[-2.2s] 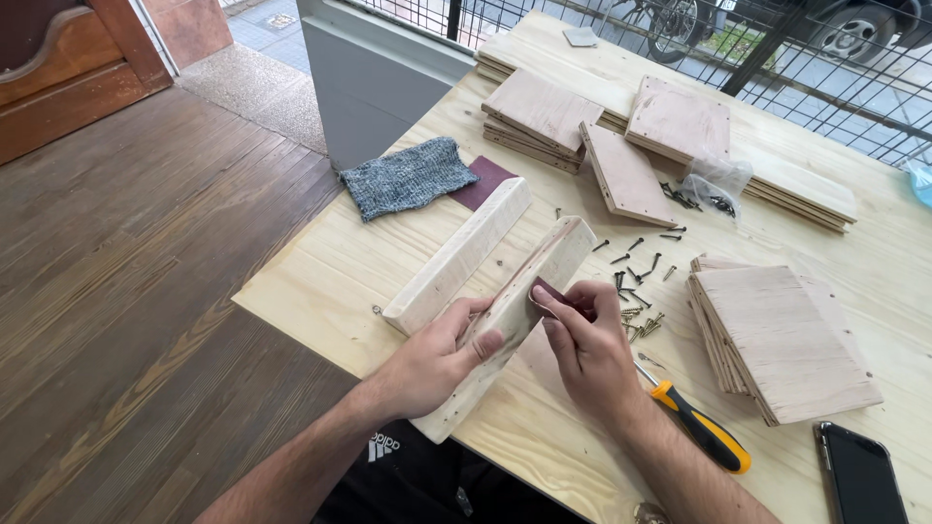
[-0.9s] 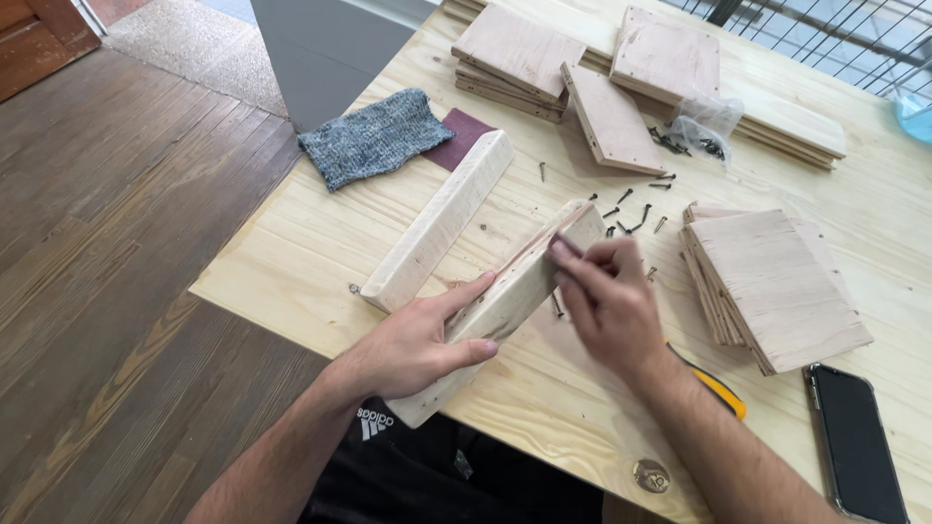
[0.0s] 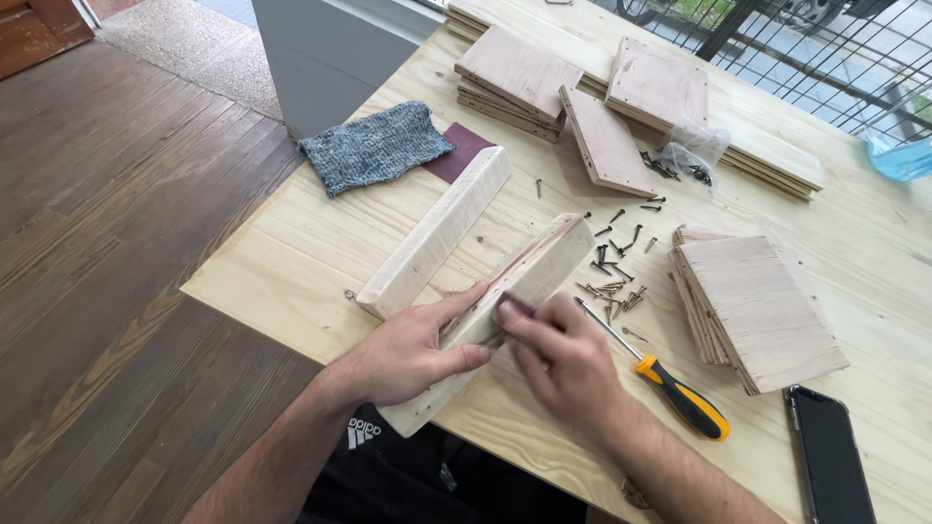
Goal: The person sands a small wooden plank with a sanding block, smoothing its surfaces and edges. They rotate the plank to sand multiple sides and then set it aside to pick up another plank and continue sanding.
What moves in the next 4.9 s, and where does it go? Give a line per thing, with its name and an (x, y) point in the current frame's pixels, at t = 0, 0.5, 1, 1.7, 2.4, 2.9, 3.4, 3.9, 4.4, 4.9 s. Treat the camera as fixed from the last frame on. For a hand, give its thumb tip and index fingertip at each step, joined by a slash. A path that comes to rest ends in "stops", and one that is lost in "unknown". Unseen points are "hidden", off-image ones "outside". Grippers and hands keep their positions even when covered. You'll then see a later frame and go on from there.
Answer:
wooden plank with holes and dark streak: (489, 320) (494, 320) (501, 322) (504, 319) (504, 320) (505, 317) stops
folded maroon sandpaper: (517, 309) (528, 297) (551, 271) (537, 300) (575, 272) (559, 286) (538, 301) (538, 303) (523, 311) (528, 301)
right hand: (524, 327)/(514, 299) (524, 315)/(526, 318) (548, 295)/(545, 282) (540, 307)/(542, 329) (571, 283)/(576, 317) (557, 300)/(558, 328) (546, 308)/(556, 341) (538, 310)/(542, 333) (522, 330)/(518, 320) (525, 329)/(517, 309)

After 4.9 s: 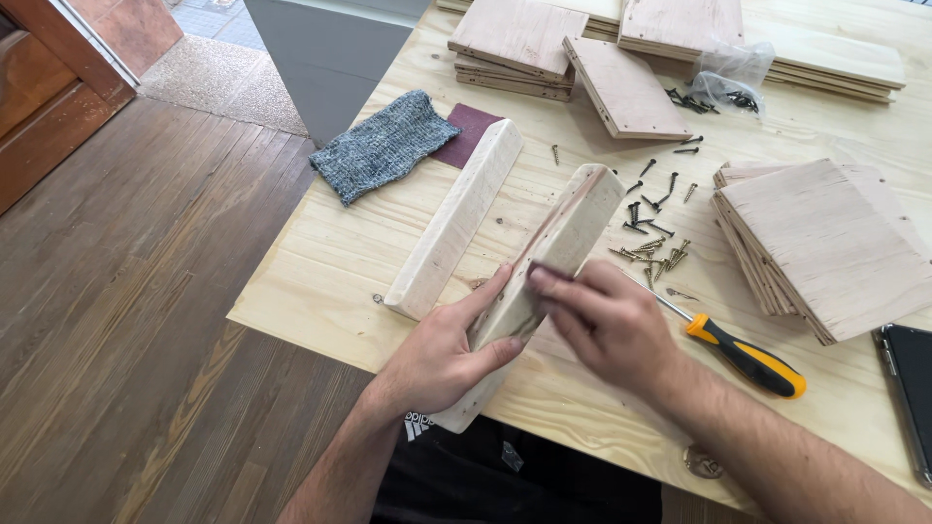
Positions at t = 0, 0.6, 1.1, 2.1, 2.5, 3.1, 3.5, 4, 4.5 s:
wooden plank with holes and dark streak: (526, 295) (530, 298) (521, 289) (524, 288) (515, 283) (491, 273) (495, 263) (531, 250) (528, 249)
folded maroon sandpaper: (548, 279) (586, 252) (536, 289) (512, 325) (505, 331) (517, 324) (532, 300) (546, 277) (528, 307)
left hand: (521, 344)/(513, 264) (523, 347)/(515, 266) (500, 310)/(502, 260) (478, 288)/(509, 259) (462, 284)/(498, 253) (441, 289)/(467, 248) (498, 368)/(471, 252) (489, 360)/(490, 263) (494, 330)/(488, 251)
right hand: (549, 308)/(537, 290) (578, 270)/(576, 279) (540, 317)/(532, 300) (508, 356)/(488, 331) (507, 359)/(484, 336) (516, 348)/(495, 320) (527, 318)/(511, 288) (541, 301)/(531, 289) (530, 314)/(520, 306)

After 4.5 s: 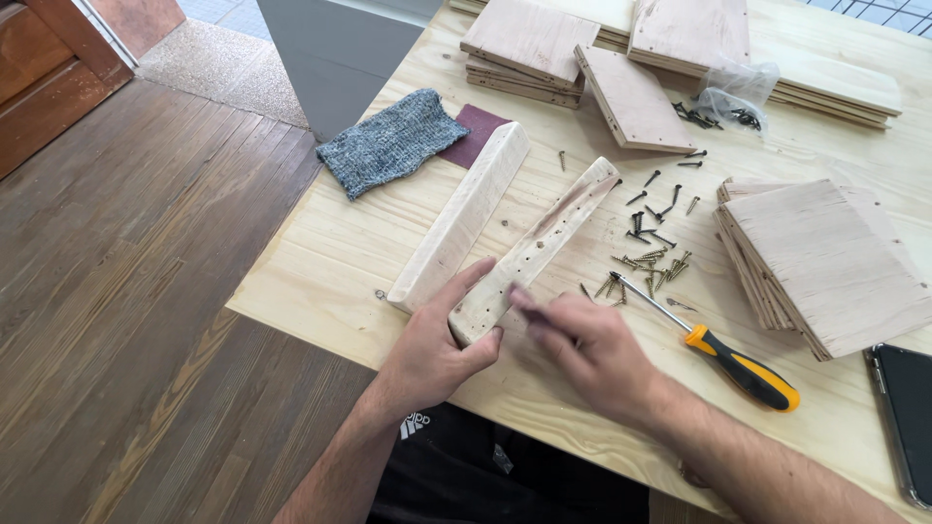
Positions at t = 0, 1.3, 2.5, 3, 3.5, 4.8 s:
plain pale wooden plank: (460, 218) (460, 218) (465, 219) (464, 224) (424, 230) (460, 250)
folded maroon sandpaper: (532, 310) (568, 265) (567, 300) (563, 298) (562, 305) (558, 335)
left hand: (498, 332)/(494, 252) (500, 335)/(493, 266) (462, 290)/(424, 245) (442, 293)/(414, 251) (422, 292)/(346, 244) (528, 329)/(457, 292)
right hand: (534, 317)/(523, 309) (565, 284)/(556, 308) (554, 306)/(545, 276) (550, 309)/(541, 281) (546, 315)/(535, 283) (547, 357)/(541, 300)

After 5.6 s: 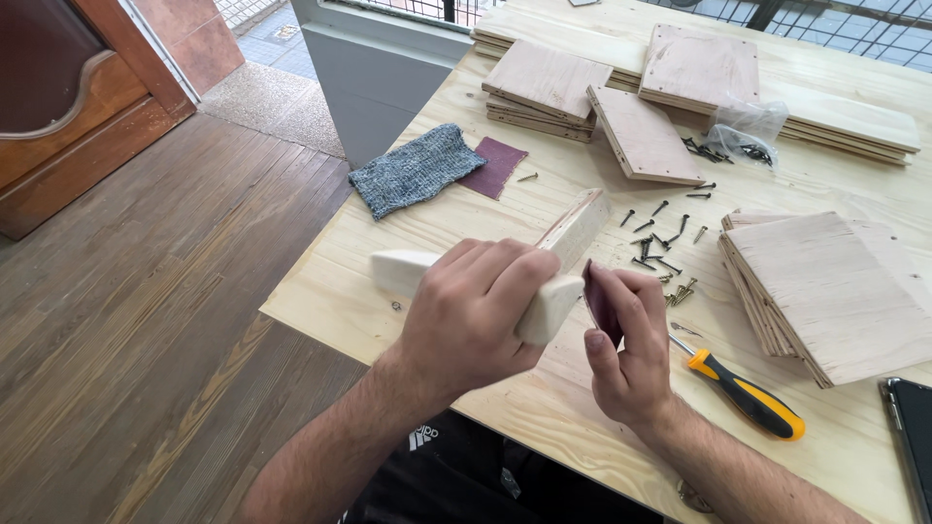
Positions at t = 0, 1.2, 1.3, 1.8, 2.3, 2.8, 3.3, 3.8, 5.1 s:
plain pale wooden plank: (473, 287) (473, 274) (475, 273) (479, 276) (474, 276) (476, 274) (474, 274) (473, 270) (505, 243)
folded maroon sandpaper: (599, 303) (590, 321) (587, 329) (588, 330) (577, 349) (573, 348) (582, 336) (586, 326) (645, 263)
left hand: (550, 285)/(553, 274) (557, 298)/(565, 291) (562, 300)/(567, 292) (564, 309)/(564, 295) (570, 313)/(565, 300) (564, 308)/(559, 296) (561, 299)/(552, 298) (569, 309)/(555, 300) (594, 256)/(596, 252)
right hand: (595, 332)/(593, 266) (566, 360)/(568, 323) (562, 362)/(562, 332) (562, 362)/(561, 341) (561, 373)/(565, 353) (554, 363)/(557, 346) (559, 362)/(563, 333) (558, 359)/(558, 335) (622, 296)/(635, 251)

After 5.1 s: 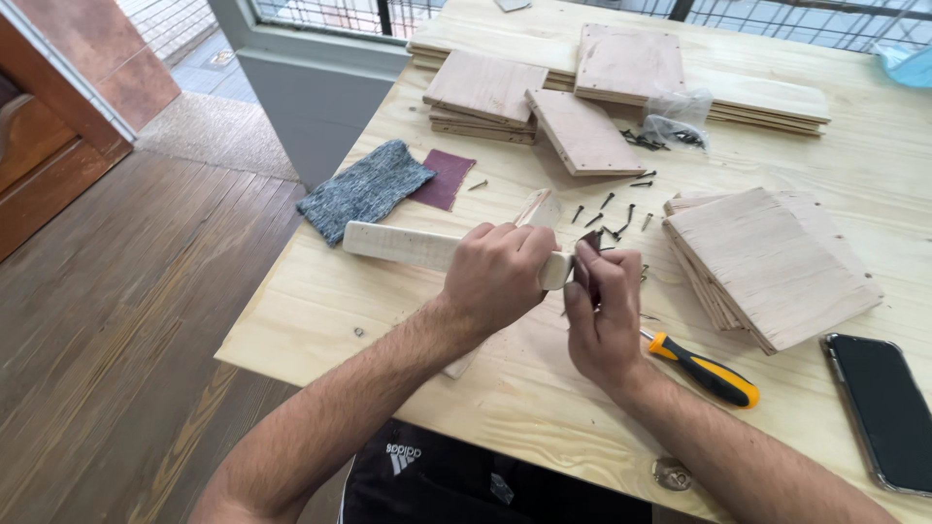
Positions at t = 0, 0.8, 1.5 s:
folded maroon sandpaper: (587, 259) (588, 265) (583, 287)
right hand: (570, 294)/(577, 249) (592, 283)/(578, 263) (598, 270)/(575, 282)

